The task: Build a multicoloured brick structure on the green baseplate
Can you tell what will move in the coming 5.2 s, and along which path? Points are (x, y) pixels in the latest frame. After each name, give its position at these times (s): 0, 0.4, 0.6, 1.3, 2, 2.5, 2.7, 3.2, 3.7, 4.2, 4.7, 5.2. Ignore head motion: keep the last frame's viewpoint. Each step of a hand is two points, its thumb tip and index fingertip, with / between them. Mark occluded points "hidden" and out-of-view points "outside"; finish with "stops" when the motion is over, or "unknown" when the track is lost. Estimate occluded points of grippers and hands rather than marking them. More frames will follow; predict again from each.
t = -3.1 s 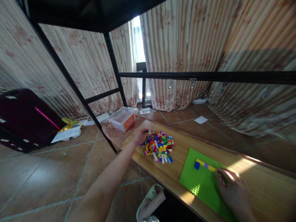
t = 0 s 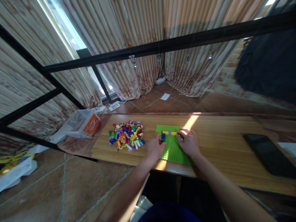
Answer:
left hand: (164, 144)/(162, 136) (165, 143)/(162, 135) (164, 142)/(161, 135) (165, 141)/(159, 136) (165, 142)/(158, 136) (164, 144)/(159, 138) (165, 145)/(159, 138) (165, 144)/(160, 138) (163, 150)/(162, 146) (120, 152)/(119, 149) (103, 143)/(103, 139) (105, 140)/(108, 136)
right hand: (178, 134)/(177, 134) (178, 135)/(176, 134) (178, 134)/(177, 134) (178, 135)/(177, 134) (178, 135)/(177, 134) (177, 135)/(178, 133) (177, 135)/(178, 134) (178, 136)/(177, 134) (180, 137)/(179, 135) (165, 119)/(170, 111) (157, 130)/(163, 122) (132, 139)/(132, 130)

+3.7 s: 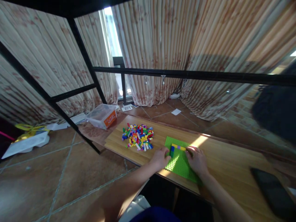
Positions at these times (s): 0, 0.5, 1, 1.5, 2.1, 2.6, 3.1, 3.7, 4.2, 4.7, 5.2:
orange brick: hidden hidden hidden hidden (143, 136) (157, 137) (181, 155) (180, 152) (178, 151) stops
left hand: (169, 157)/(169, 154) (132, 147)/(131, 145) (117, 135)/(118, 133) (119, 133)/(122, 131) (119, 133)/(122, 132) stops
right hand: (187, 151)/(186, 149) (178, 130)/(182, 125) (167, 139)/(173, 133) (144, 139)/(145, 132) (142, 138)/(142, 134) (156, 138)/(156, 135) (178, 157)/(180, 153) (179, 153)/(178, 149) (178, 152)/(180, 151) (179, 152)/(178, 153) (179, 150)/(177, 150)

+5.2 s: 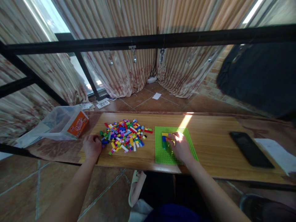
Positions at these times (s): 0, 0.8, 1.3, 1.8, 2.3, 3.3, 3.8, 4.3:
right hand: (169, 139)/(167, 139) (169, 138)/(166, 138) (168, 134)/(170, 132) (167, 135)/(168, 134) (173, 131)/(169, 134) (166, 137)/(169, 135) (140, 135)/(140, 132) (122, 131)/(121, 130)

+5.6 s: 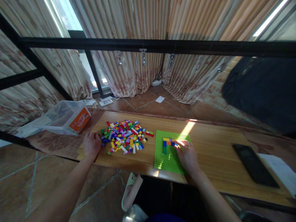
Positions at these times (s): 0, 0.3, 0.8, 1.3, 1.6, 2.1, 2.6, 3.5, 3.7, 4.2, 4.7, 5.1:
right hand: (176, 146)/(173, 142) (177, 144)/(177, 141) (176, 141)/(179, 138) (173, 139)/(176, 137) (173, 139)/(175, 136) (180, 137)/(176, 137) (177, 140)/(176, 136) (183, 146)/(178, 141) (179, 150)/(174, 143) (180, 153)/(173, 142) (183, 152)/(176, 143) (180, 151)/(177, 144)

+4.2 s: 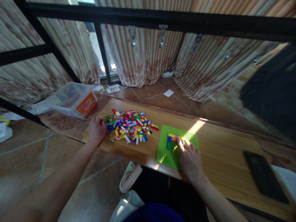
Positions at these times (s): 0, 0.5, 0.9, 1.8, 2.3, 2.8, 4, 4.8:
right hand: (184, 151)/(178, 139) (187, 150)/(181, 140) (184, 149)/(182, 142) (183, 149)/(181, 143) (183, 149)/(181, 143) (183, 163)/(184, 153) (183, 158)/(181, 151) (182, 158)/(181, 151)

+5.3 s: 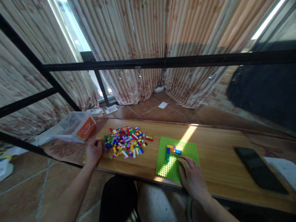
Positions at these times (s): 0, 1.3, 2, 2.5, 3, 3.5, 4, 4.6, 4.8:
red brick with lime green piece: (149, 138) (149, 138) (149, 138) (149, 138) (149, 138) (151, 139) (169, 140) (171, 143) (171, 143)
left hand: (99, 142)/(101, 142) (167, 148)/(169, 136) (168, 147)/(169, 137) (175, 153)/(175, 140) (171, 145)/(172, 139) (150, 140)/(153, 140) (168, 140)/(169, 137) (168, 141)/(171, 137) (170, 142)/(172, 139)
right hand: (181, 167)/(178, 160) (177, 144)/(175, 139) (182, 142)/(180, 136) (182, 142)/(181, 139) (181, 144)/(178, 141) (181, 145)/(177, 141) (176, 142)/(174, 140) (174, 142)/(173, 143) (174, 142)/(173, 142)

